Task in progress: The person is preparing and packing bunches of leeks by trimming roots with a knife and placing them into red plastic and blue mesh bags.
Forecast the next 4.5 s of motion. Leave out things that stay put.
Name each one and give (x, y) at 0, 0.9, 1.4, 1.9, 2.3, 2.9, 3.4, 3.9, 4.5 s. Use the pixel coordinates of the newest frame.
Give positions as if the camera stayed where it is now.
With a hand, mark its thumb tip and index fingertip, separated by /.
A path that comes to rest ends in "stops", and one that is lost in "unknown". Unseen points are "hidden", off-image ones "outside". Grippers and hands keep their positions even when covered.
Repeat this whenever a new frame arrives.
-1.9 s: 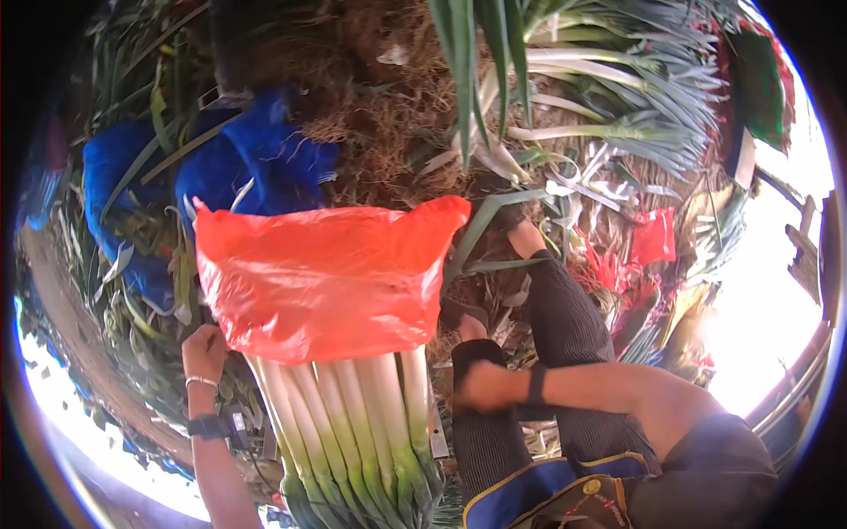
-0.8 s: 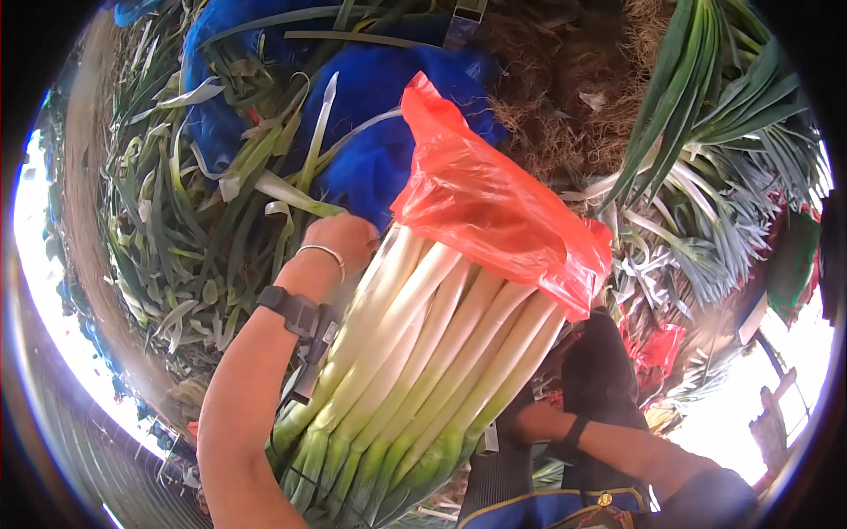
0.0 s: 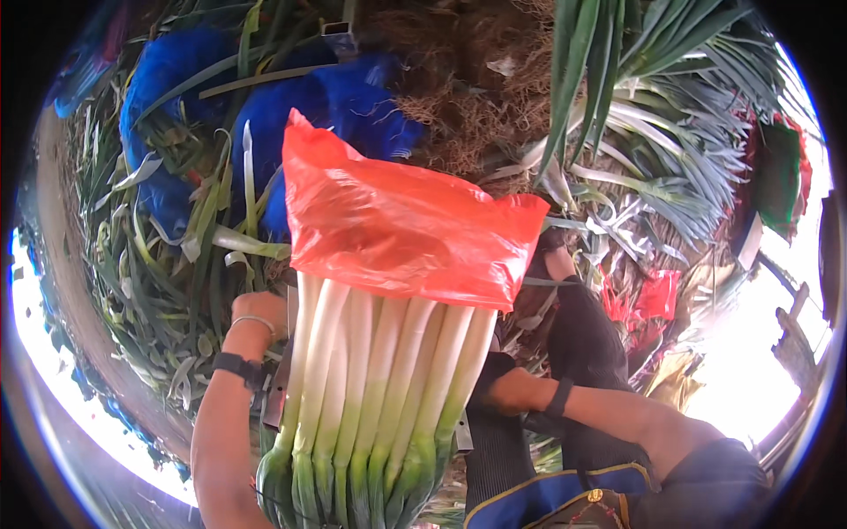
red plastic bag: (404, 231) (412, 239) (406, 244) (407, 241) (415, 229) (482, 238) stops
blue mesh bag with red drawstring: (318, 122) (318, 122) (318, 122) (318, 122) (318, 122) (318, 122) (306, 156) hidden hidden
left hand: (281, 309)/(281, 300) (278, 287)/(282, 275) (273, 303)/(278, 295) (277, 306)/(284, 298) (293, 306)/(296, 298) (478, 425)/(459, 404) (480, 418)/(468, 404) (245, 331)/(245, 312) (183, 102)/(216, 79)
right hand: (490, 400)/(486, 392) (500, 322)/(503, 306) (487, 334)/(484, 311) (482, 351)/(476, 331) (537, 429)/(518, 424) (390, 131)/(372, 133) (280, 59)/(284, 58) unknown

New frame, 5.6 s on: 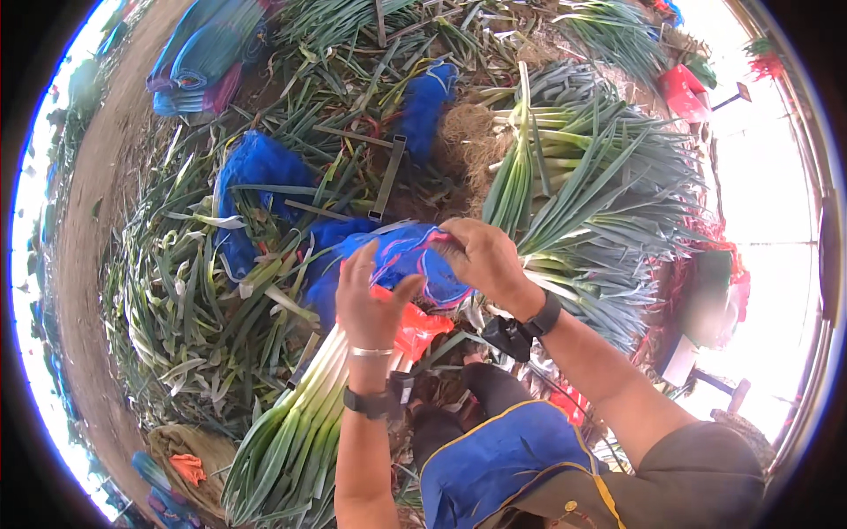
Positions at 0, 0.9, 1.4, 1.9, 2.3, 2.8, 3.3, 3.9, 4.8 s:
blue mesh bag with red drawstring: (397, 264) (403, 225) (447, 188) (412, 271) (388, 285) (371, 294) (372, 303) (376, 315) (369, 319)
left hand: (405, 266)/(377, 256) (270, 203)/(276, 185) (260, 172)/(276, 157) (321, 279)/(336, 268) (307, 302)/(316, 293) (312, 311)/(311, 307) (300, 370)/(299, 355) (276, 384)/(285, 385) (245, 368)/(241, 355)
right hand: (437, 247)/(442, 236) (545, 215)/(543, 207) (627, 198)/(620, 190) (480, 342)/(475, 327) (434, 359)/(429, 347) (401, 368)/(401, 360) (398, 415)/(393, 402) (398, 420)/(393, 409) (413, 351)/(408, 355)

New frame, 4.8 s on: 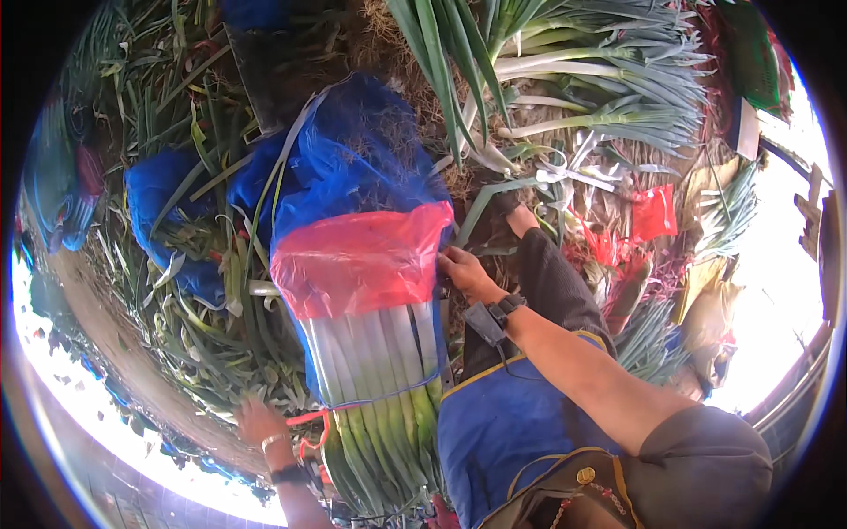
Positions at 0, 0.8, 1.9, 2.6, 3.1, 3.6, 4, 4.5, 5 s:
blue mesh bag with red drawstring: (360, 238) (356, 278) (359, 291) (368, 311) (367, 313) (361, 316) (371, 327) (370, 326) (378, 316)
left hand: (272, 414)/(258, 404) (303, 397)/(302, 394) (294, 314)/(303, 311) (298, 327)/(296, 330) (312, 354)/(310, 356) (350, 408)/(348, 395) (390, 437)/(382, 443) (397, 427)/(387, 435) (407, 413)/(398, 424)
right hand: (426, 261)/(425, 267) (465, 359)/(462, 351) (434, 297)/(436, 299) (458, 369)/(465, 364) (459, 380)/(463, 373) (414, 393)/(406, 384) (428, 432)/(426, 421) (384, 369)/(374, 357) (311, 212)/(312, 203)

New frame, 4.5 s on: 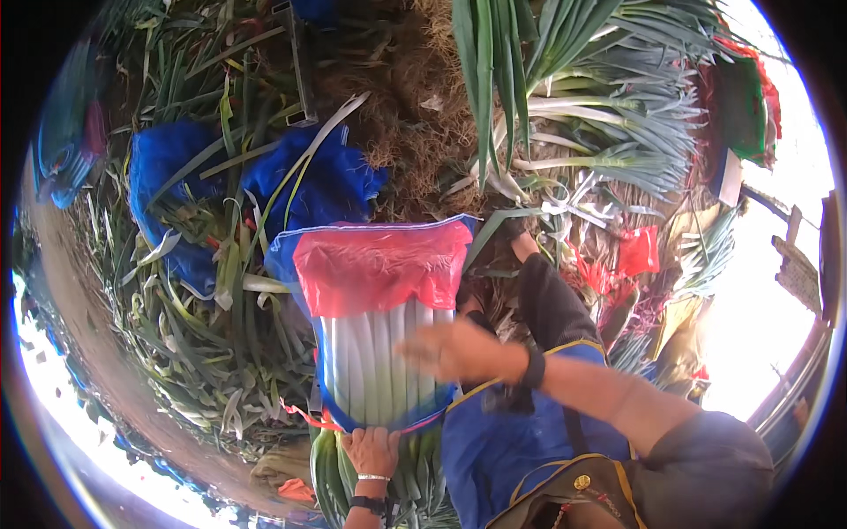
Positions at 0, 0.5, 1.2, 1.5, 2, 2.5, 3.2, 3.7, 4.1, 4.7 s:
blue mesh bag with red drawstring: (380, 324) (388, 317) (390, 317) (406, 310) (441, 298) (434, 301) (445, 295) (410, 309) (382, 324) (368, 417)
blue mesh bag with yellow drawstring: (172, 169) (172, 169) (172, 169) (172, 169) (172, 169) (172, 169) (198, 151) (133, 221) (53, 281) hidden
blue mesh bag with yellow drawstring: hidden hidden hidden hidden hidden hidden hidden (154, 276) (111, 359) hidden
left hand: (396, 430)/(384, 438) (406, 417)/(396, 427) (413, 416)/(410, 420) (422, 422)/(417, 424) (435, 435)/(431, 428) (433, 427)/(428, 419) (437, 431)/(432, 429) (422, 419)/(417, 425) (411, 407)/(402, 410) unknown
right hand: (413, 357)/(403, 344) (361, 193)/(361, 186) (272, 189)/(279, 186) (239, 182)/(237, 175) (238, 181)/(236, 167) (221, 181)/(222, 174) (216, 158)/(220, 154) (96, 194)/(99, 209) unknown

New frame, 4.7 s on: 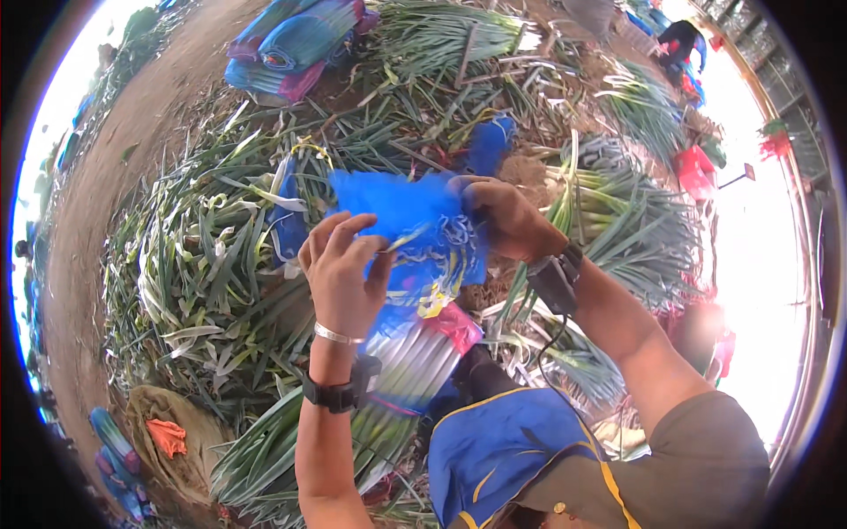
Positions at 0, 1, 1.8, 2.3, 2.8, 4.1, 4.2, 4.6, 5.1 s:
blue mesh bag with yellow drawstring: (410, 231) (560, 349) (230, 430) (233, 414) (305, 343) (643, 284) (657, 272) (654, 224) (633, 149)
blue mesh bag with yellow drawstring: (377, 205) (444, 240) (301, 87) (292, 186) (283, 213) stops
left hand: (386, 252)/(378, 237) (288, 293)/(281, 289) (163, 454)/(158, 450) (207, 400)/(198, 391) (264, 358)/(251, 342) (384, 311)/(389, 301) (363, 297)/(370, 285) (335, 237)/(338, 222) outside/(527, 21)
right hand: (460, 208)/(454, 198) (517, 238)/(517, 244) (389, 55)/(392, 57) (283, 217)/(270, 169) (331, 226)/(325, 219) (527, 282)/(514, 269) (545, 260)/(535, 250) (595, 203)/(586, 194) (701, 169)/(700, 165)

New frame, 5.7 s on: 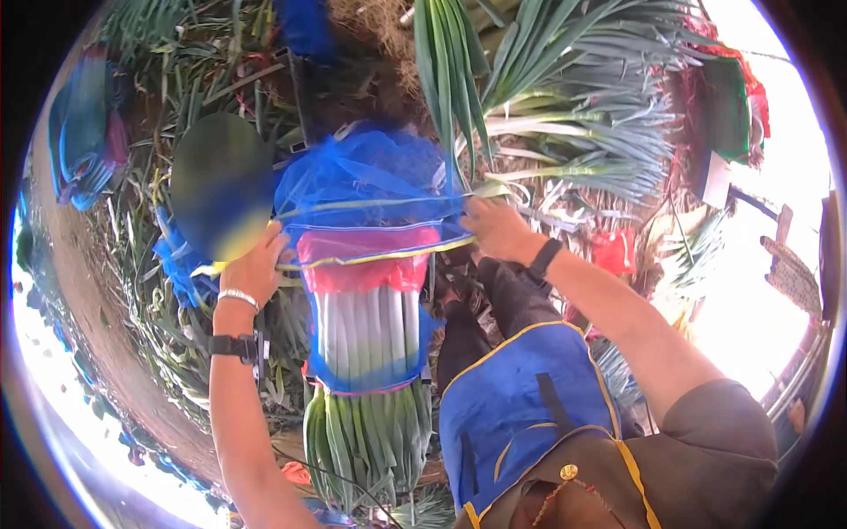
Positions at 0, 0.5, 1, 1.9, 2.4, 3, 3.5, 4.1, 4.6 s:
blue mesh bag with yellow drawstring: (368, 192) (366, 204) (360, 205) (359, 231) (371, 255) (369, 266) stops
left hand: (279, 258)/(284, 237) (284, 286)/(289, 278) (294, 260)/(298, 254) (304, 348)/(308, 335) (303, 358)/(306, 351) (275, 383)/(272, 361) (302, 357)/(296, 353) (255, 391)/(251, 382) (307, 279)/(311, 279)
right hand: (479, 231)/(468, 221) (438, 266)/(434, 257) (431, 262)/(424, 255) (425, 307)/(423, 301) (436, 366)/(435, 362) (438, 319)/(436, 315) (446, 307)/(444, 304) (446, 303)/(444, 295) (423, 282)/(426, 281)

